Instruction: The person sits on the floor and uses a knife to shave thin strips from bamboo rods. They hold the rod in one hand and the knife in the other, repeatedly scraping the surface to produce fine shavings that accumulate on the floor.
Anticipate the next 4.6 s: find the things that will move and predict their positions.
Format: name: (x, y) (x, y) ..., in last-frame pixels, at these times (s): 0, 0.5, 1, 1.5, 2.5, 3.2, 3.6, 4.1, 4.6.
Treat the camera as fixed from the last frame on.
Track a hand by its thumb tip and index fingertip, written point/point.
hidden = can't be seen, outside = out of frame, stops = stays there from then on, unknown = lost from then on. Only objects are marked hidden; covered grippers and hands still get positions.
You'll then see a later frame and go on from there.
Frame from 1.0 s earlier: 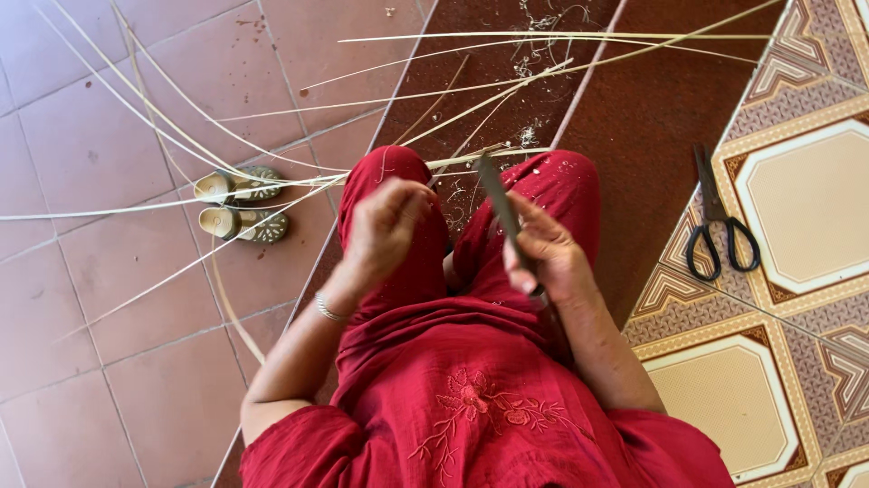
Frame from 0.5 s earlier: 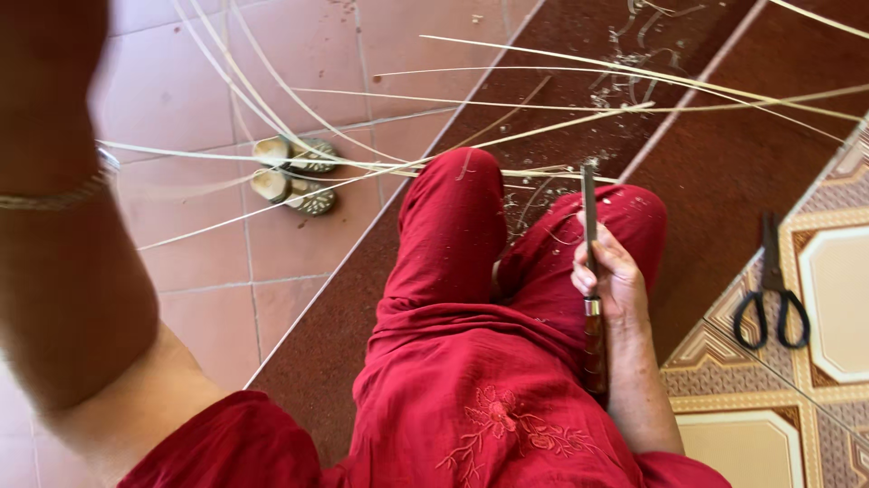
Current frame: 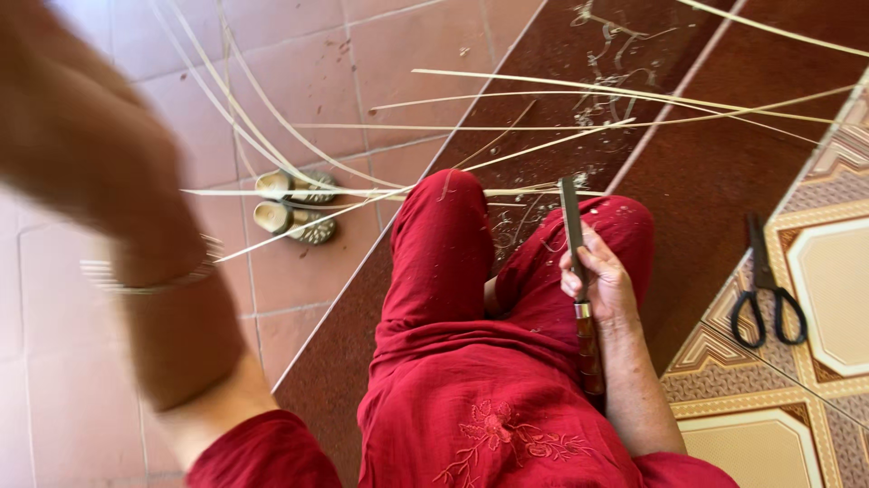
wooden-handled cleaver knife: (580, 278) (533, 248) (480, 254) (468, 276) (491, 251) (523, 218) (512, 233) (496, 270) (495, 272)
long bamboo strip: hidden (491, 181) (506, 183) (505, 202) (511, 196) (491, 208) (520, 197) (505, 205) (510, 211)
left hand: (90, 43)/(80, 10) (398, 225)/(418, 209) (406, 281)/(418, 271) (434, 274)/(436, 269) (378, 316)/(382, 312) (351, 306)/(356, 301) (430, 266)/(429, 262) (452, 252)/(450, 250) (458, 256)/(454, 254)
right hand: (583, 245)/(571, 211) (538, 227)/(519, 185) (473, 231)/(463, 222) (464, 260)/(461, 249) (489, 229)/(488, 221) (526, 195)/(528, 188) (513, 215)/(512, 200) (494, 251)/(489, 223) (496, 254)/(490, 230)

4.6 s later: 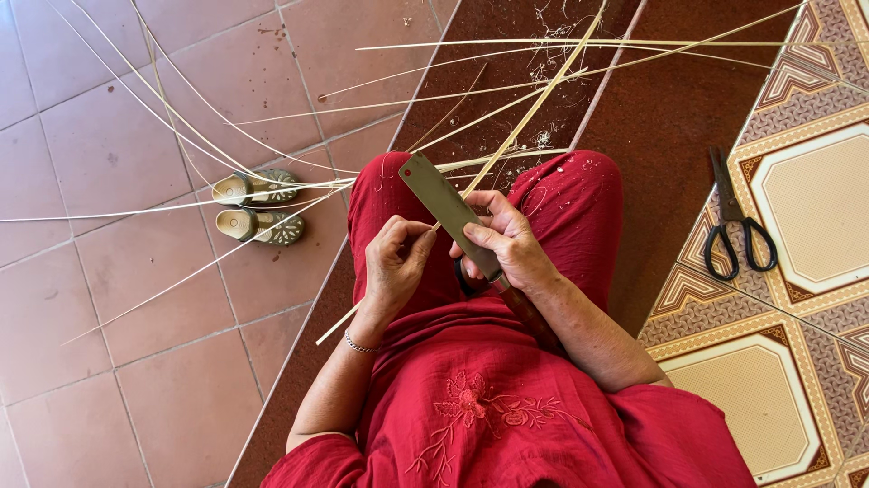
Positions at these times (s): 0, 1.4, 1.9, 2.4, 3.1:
wooden-handled cleaver knife: (472, 244) (471, 241) (485, 231) (487, 226) (500, 222)
long bamboo strip: (478, 179) (487, 189) (493, 195) (494, 187) (509, 181)
left hand: (432, 233)/(428, 232) (415, 259)/(424, 263) (389, 277)/(394, 277) (375, 282)/(383, 272) (384, 279)/(388, 279)
right hand: (471, 226)/(461, 202) (470, 232)/(462, 217) (487, 216)/(480, 209) (489, 211)/(487, 197) (503, 200)/(501, 191)

